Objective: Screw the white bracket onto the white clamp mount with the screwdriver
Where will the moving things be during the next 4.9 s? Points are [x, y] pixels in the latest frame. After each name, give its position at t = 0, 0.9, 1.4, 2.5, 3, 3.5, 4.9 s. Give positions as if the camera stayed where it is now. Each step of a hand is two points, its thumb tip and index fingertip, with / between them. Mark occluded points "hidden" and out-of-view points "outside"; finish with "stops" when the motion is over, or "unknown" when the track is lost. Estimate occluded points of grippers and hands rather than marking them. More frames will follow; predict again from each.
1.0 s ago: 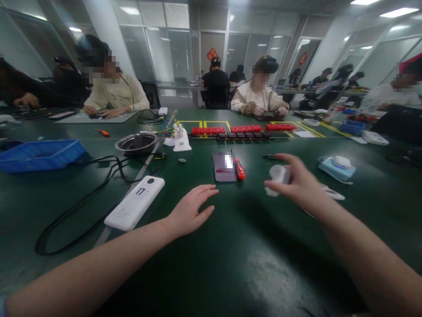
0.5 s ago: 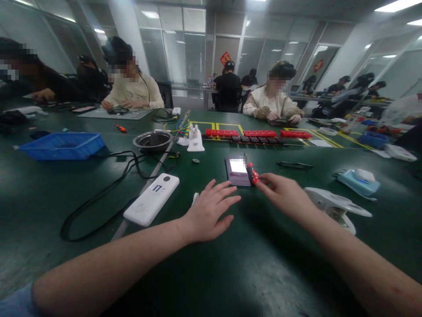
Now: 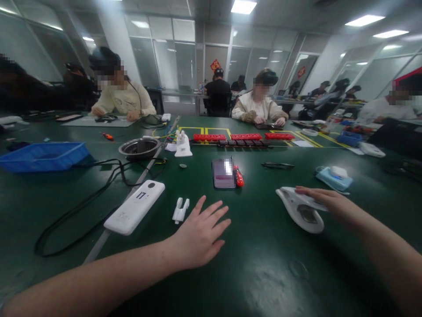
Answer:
white forked bracket: [180, 210] hidden hidden hidden [184, 205] [195, 182] [213, 186]
white clamp mount: [302, 208] [206, 203] [211, 206] [212, 210] [210, 211] [210, 211] [214, 215]
round metal washer: hidden hidden [228, 214] [242, 202] [242, 202] [242, 202] hidden
left hand: [224, 242]/[233, 223] [207, 215]/[205, 182] [205, 201]/[208, 190] [206, 209]/[208, 191] [187, 220]/[182, 202] [199, 197]/[194, 186] [206, 212]/[211, 195]
right hand: [304, 191]/[295, 192] [215, 226]/[213, 224] [231, 219]/[229, 214] [248, 216]/[251, 223] unknown

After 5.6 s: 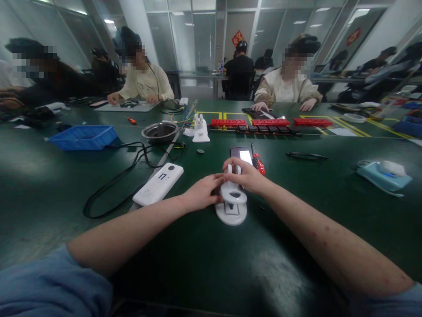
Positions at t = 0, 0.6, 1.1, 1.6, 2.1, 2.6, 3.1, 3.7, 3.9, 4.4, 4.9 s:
white forked bracket: [233, 176] [233, 177] [229, 167] [219, 163] [218, 165] [220, 164] [220, 165] [217, 163] [217, 163] [215, 164] [214, 164]
white clamp mount: [231, 202] [231, 202] [231, 195] [232, 184] [228, 190] [228, 191] [227, 194] [224, 186] stops
round metal washer: hidden [263, 190] [264, 153] hidden hidden hidden [226, 180] [221, 174] [222, 174] hidden hidden
left hand: [222, 200]/[230, 180] [223, 200]/[230, 176] [226, 186]/[228, 179] [226, 182]/[227, 176] [220, 183]/[222, 183] [221, 183]/[220, 186] [219, 183]/[219, 186] [218, 179]/[220, 182] [219, 179]/[220, 183] stops
right hand: [225, 176]/[225, 169] [256, 186]/[261, 185] [260, 156]/[257, 163] [229, 177]/[226, 177] [226, 178]/[221, 159] [234, 180]/[223, 168] [236, 186]/[236, 176] [262, 199]/[261, 205] [256, 185]/[257, 192] [227, 180]/[228, 183] [223, 177]/[224, 182]

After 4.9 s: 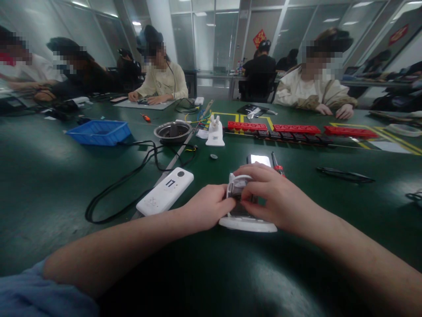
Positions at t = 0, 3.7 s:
red and black screwdriver: [278, 168] outside
left hand: [235, 200]/[238, 206] [238, 205]/[242, 194]
right hand: [245, 199]/[246, 205] outside/[254, 307]

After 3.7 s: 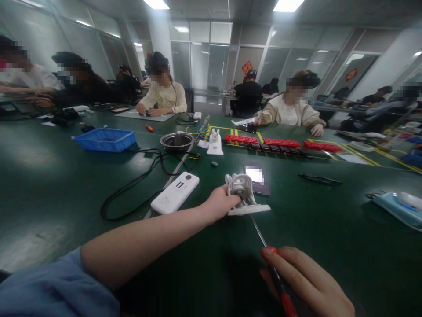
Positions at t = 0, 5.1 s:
white forked bracket: [230, 179] [245, 183]
white clamp mount: [245, 195] [256, 213]
left hand: [241, 199]/[243, 191] [248, 208]/[252, 192]

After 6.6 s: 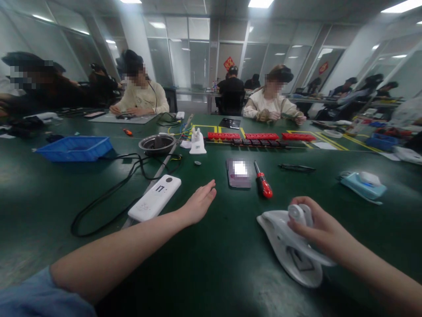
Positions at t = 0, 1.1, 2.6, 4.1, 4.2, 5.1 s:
white forked bracket: [300, 216] hidden [188, 205] stops
white clamp mount: [294, 246] [342, 217] [332, 225] [234, 214] [235, 214] [231, 214]
round metal washer: hidden hidden hidden [254, 221] [261, 213] [262, 211]
left hand: [216, 188]/[215, 180] [223, 201]/[221, 188] [231, 234]/[241, 212] [226, 207]/[235, 200] [225, 207]/[235, 200] [220, 209]/[235, 199]

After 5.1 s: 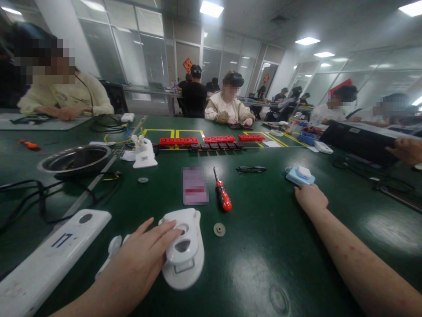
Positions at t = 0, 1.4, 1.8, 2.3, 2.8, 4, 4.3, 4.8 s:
white forked bracket: [112, 254] [112, 254] [112, 254] [143, 205] [202, 201] [177, 215] [180, 215] [179, 218]
white clamp mount: [183, 247] [180, 254] [173, 253] [173, 253] [179, 245] [183, 252] stops
left hand: [161, 252]/[182, 230] [164, 295]/[175, 260] outside outside [166, 287]/[166, 290] [162, 240]/[160, 253] [163, 240]/[161, 252] [162, 238]/[161, 250]
right hand: [293, 187]/[299, 190] [230, 225]/[228, 230] [91, 247]/[117, 227] [133, 197]/[137, 187] [189, 190]/[192, 189] [172, 222]/[164, 201] [172, 222]/[161, 207] [170, 196]/[158, 187]

